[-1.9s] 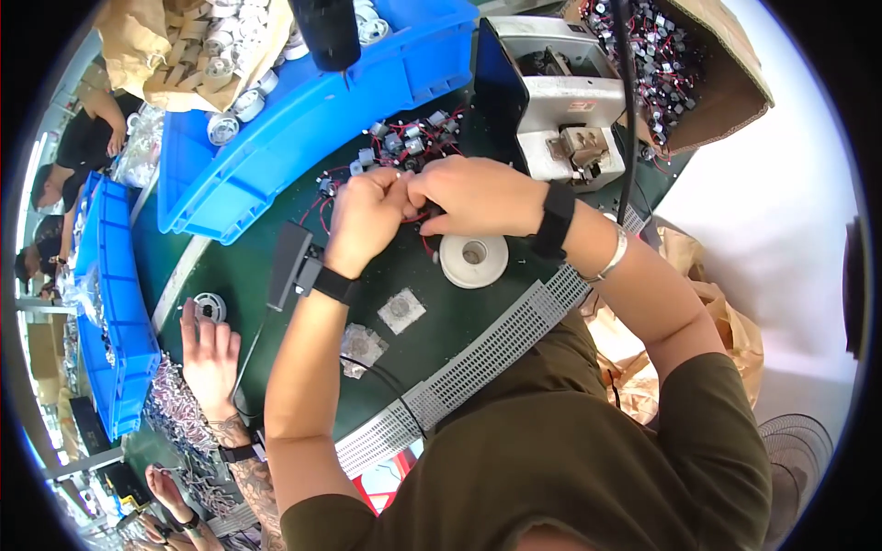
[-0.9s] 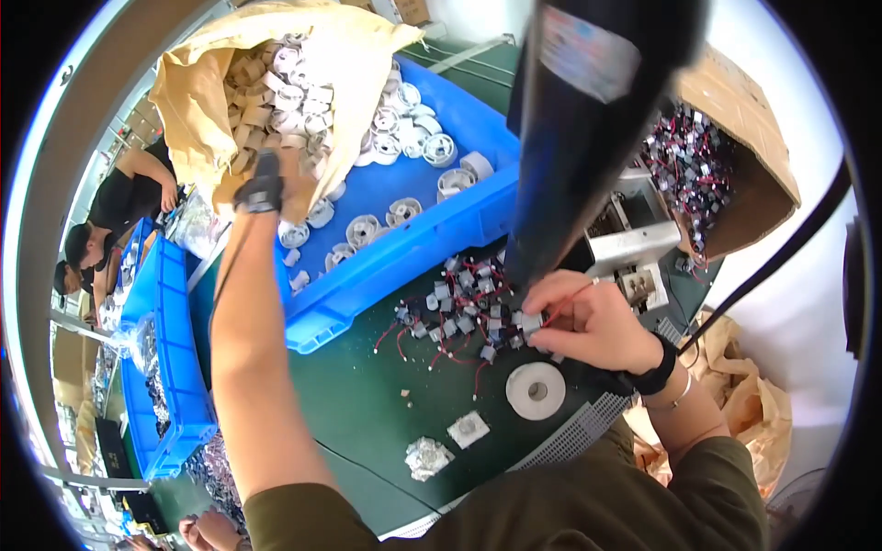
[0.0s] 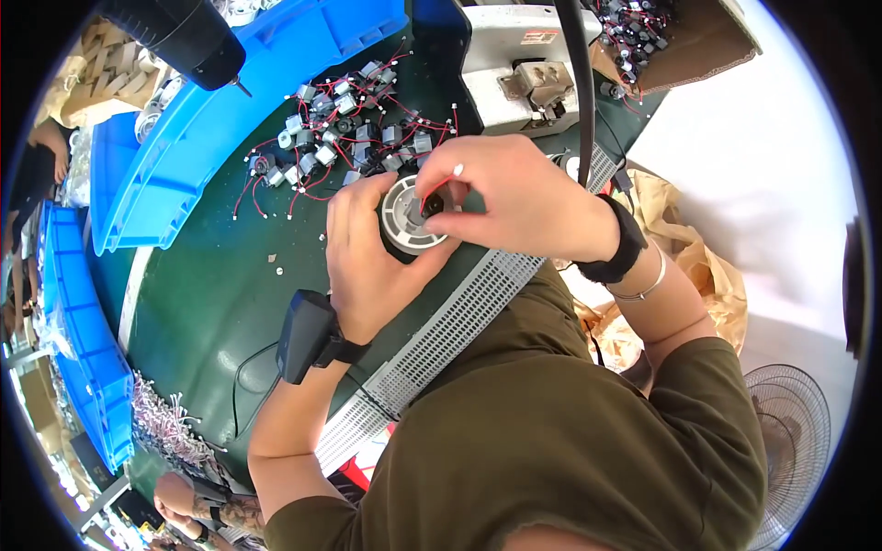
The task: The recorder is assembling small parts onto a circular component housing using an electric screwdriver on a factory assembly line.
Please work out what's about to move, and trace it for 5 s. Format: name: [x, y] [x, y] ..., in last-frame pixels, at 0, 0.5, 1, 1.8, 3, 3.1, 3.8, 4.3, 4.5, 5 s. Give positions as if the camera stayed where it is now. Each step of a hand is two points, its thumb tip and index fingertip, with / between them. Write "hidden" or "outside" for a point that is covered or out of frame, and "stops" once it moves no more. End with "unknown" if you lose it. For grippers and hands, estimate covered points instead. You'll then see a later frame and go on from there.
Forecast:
black electric screwdriver: [179, 30] [179, 30] outside [631, 55] [556, 92] [555, 92] [542, 22] outside outside outside
white round plastic housing: [412, 215] [425, 206] [425, 212] [408, 221] [428, 209] [428, 209] [417, 211] [157, 277] [162, 321] [162, 321]
small motor with red wires: [431, 207] [423, 205] [423, 212] [407, 219] [426, 206] [426, 206] [418, 205] hidden hidden hidden
left hand: [441, 237]/[393, 175] [450, 257]/[400, 201] [428, 243]/[426, 208] [409, 250]/[411, 213] [431, 240]/[425, 207] [432, 240]/[425, 207] [434, 238]/[421, 207] [175, 243]/[148, 237] [256, 155]/[249, 154] [250, 131]/[255, 124]
right hand: [438, 228]/[428, 199] [432, 116]/[406, 54] unknown

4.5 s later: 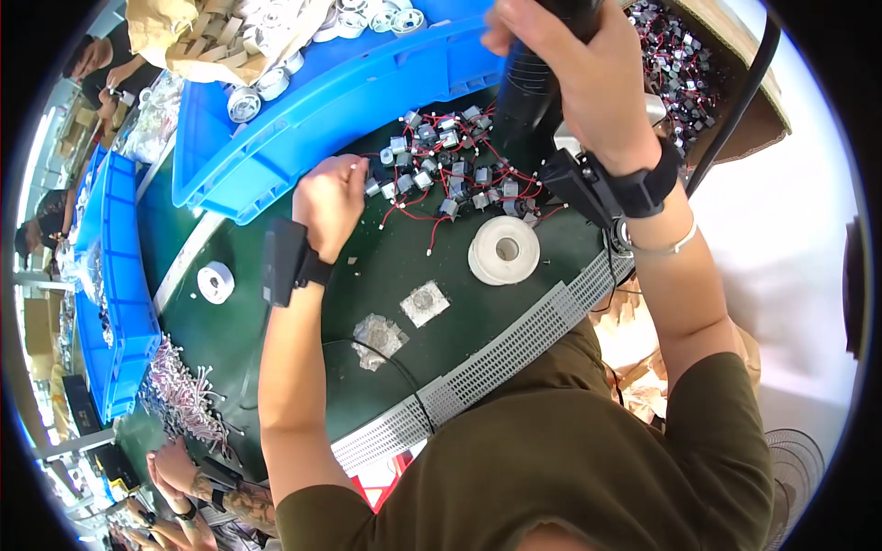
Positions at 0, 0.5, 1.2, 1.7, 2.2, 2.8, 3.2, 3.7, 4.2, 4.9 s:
black electric screwdriver: [537, 62] [433, 14] [433, 14] [433, 14] [433, 14] [433, 14] [457, 31] [659, 128] [656, 137] [587, 146]
white round plastic housing: hidden hidden [232, 122] [506, 253] [511, 251] [514, 247] [508, 248] [496, 253] [493, 253] [509, 248]
small motor with red wires: hidden [410, 177] [471, 175] [536, 178] [515, 241] [513, 246] [507, 246] [492, 253] [490, 254] [508, 247]
left hand: [362, 164]/[353, 161] [384, 142]/[388, 137] [226, 126]/[223, 103] [493, 257]/[500, 226] [514, 272]/[510, 198] [521, 284]/[511, 211] [506, 276]/[507, 243] [492, 281]/[494, 246] [490, 283]/[492, 248] [508, 280]/[508, 247]
right hand: [498, 7]/[508, 7] [414, 166]/[411, 156] [472, 195]/[456, 174] [549, 193]/[538, 154] [527, 256]/[514, 230] [543, 107]/[538, 88] unknown

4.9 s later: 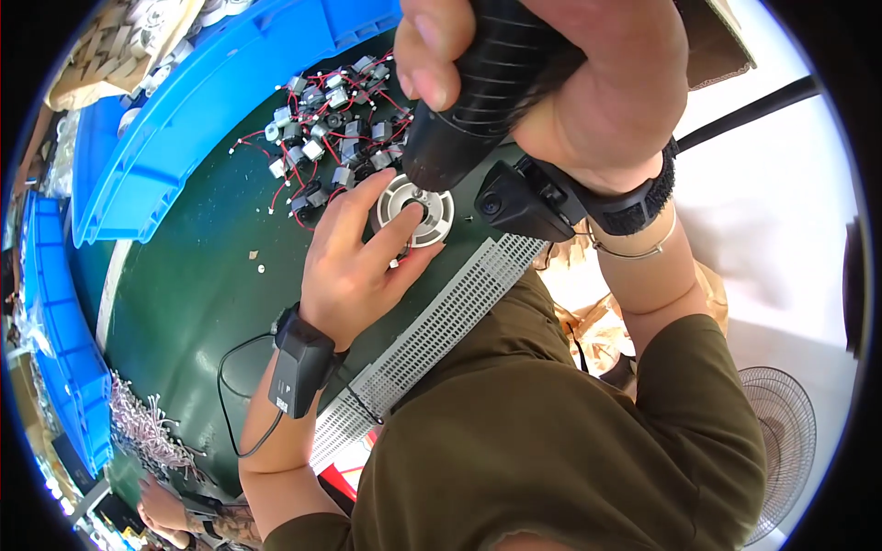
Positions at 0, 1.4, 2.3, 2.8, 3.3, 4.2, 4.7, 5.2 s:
black electric screwdriver: [496, 76] [513, 31] outside outside outside outside outside outside
white round plastic housing: [415, 211] [212, 225] [136, 292] stops
white round plastic housing: hidden hidden hidden [128, 127] [93, 123] [414, 218] [409, 212] [412, 209]
small motor with red wires: hidden hidden [340, 176] [330, 153] [435, 170] [417, 196] [413, 210] [404, 209]
left hand: [422, 247]/[412, 211] [243, 251]/[210, 236] [320, 178]/[317, 177] [109, 136]/[106, 127] [111, 127]/[98, 125] [427, 242]/[407, 175] [413, 262]/[371, 193] [408, 247]/[405, 214]

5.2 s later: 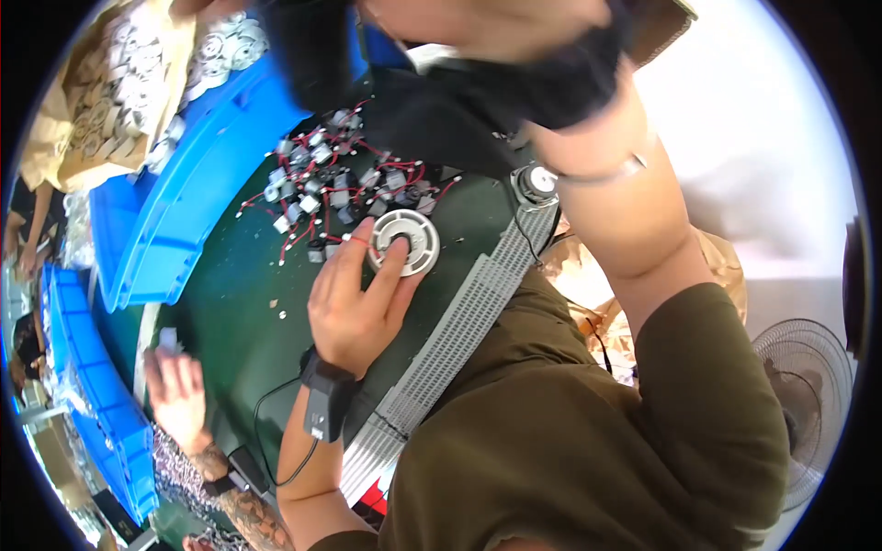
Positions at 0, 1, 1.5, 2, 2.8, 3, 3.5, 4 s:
black electric screwdriver: [310, 48] [573, 67] [501, 126] [483, 117] [452, 85] [452, 64] [403, 69] [208, 43]
white round plastic housing: [404, 242] [400, 251] [409, 241] [411, 240] [412, 243] [216, 282] [187, 360] [187, 360]
left hand: [411, 276]/[402, 247] [409, 283]/[397, 250] [422, 269]/[408, 243] [424, 267]/[408, 243] [421, 268]/[404, 245] [241, 303]/[215, 295] [314, 228]/[307, 217] [285, 202]/[280, 194]

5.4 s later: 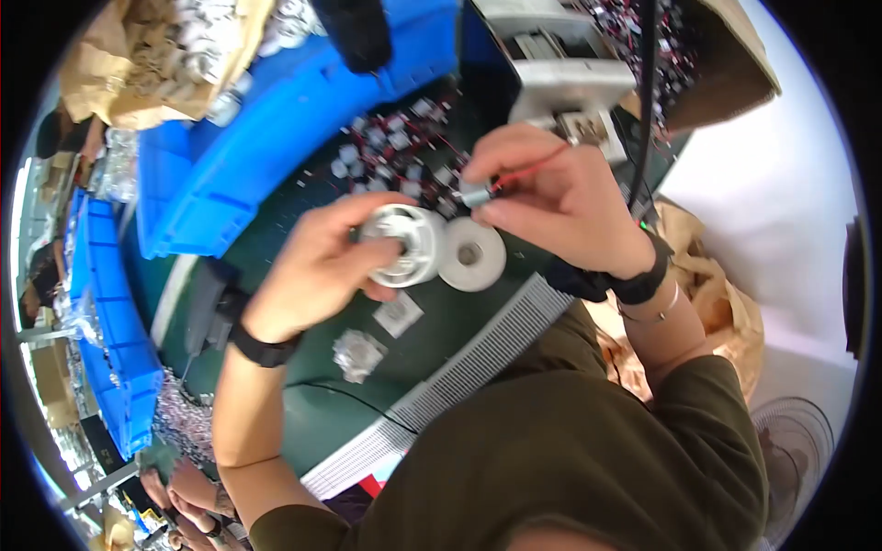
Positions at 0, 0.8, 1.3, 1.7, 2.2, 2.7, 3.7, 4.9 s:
black electric screwdriver: [354, 30] [354, 30] [307, 78] [621, 116] [644, 123] [700, 150] [601, 155] [600, 157]
white round plastic housing: [402, 245] [470, 269] [487, 266] [477, 259] [477, 258] [482, 257] [466, 264] [468, 271]
small motor with red wires: [475, 193] [469, 259] [472, 253] [451, 259] [449, 264] [458, 262] [470, 253] [469, 258]
left hand: [388, 241]/[402, 199] [484, 285]/[454, 237] [476, 284]/[475, 256] [456, 288]/[457, 259] [452, 292]/[453, 264] [460, 287]/[458, 260] [477, 284]/[470, 257] [486, 282]/[475, 244]
right hand: [492, 218]/[470, 182] [484, 275]/[465, 253] [451, 37]/[409, 27] [617, 59]/outside [626, 95]/[642, 24] [662, 147]/[650, 156] [490, 198]/[501, 187] [458, 210]/[458, 192]

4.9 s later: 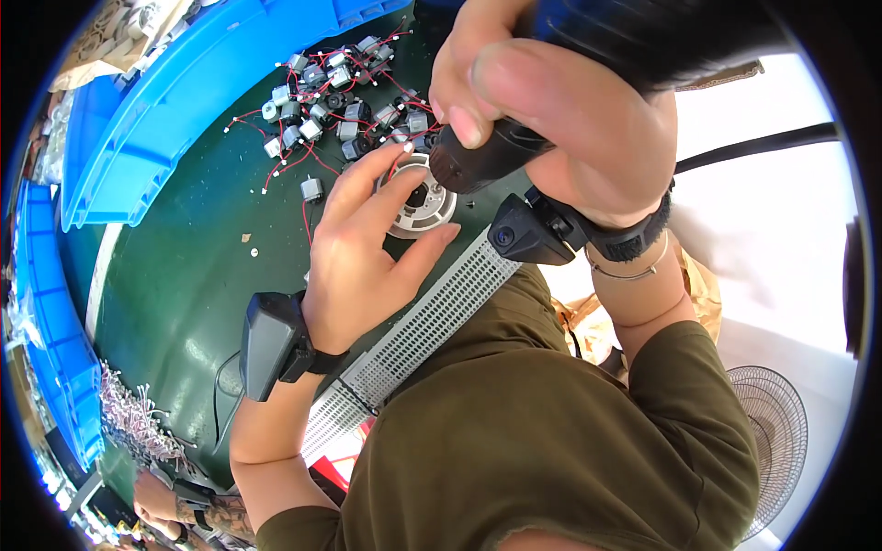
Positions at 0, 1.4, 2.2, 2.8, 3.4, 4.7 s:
black electric screwdriver: [593, 69] [519, 4] outside outside outside [254, 3]
white round plastic housing: [418, 197] [209, 189] [113, 322] stops
white round plastic housing: hidden hidden hidden hidden [120, 24] [425, 194]
small motor with red wires: hidden hidden [290, 129] [341, 115] [430, 139] [423, 194]
left hand: [435, 225]/[424, 178] [249, 211]/[220, 187] [248, 127]/[255, 158] unknown
right hand: [408, 112]/[410, 86] outside [322, 109]/[316, 59] [350, 139]/[319, 98] [445, 161]/[439, 112] unknown

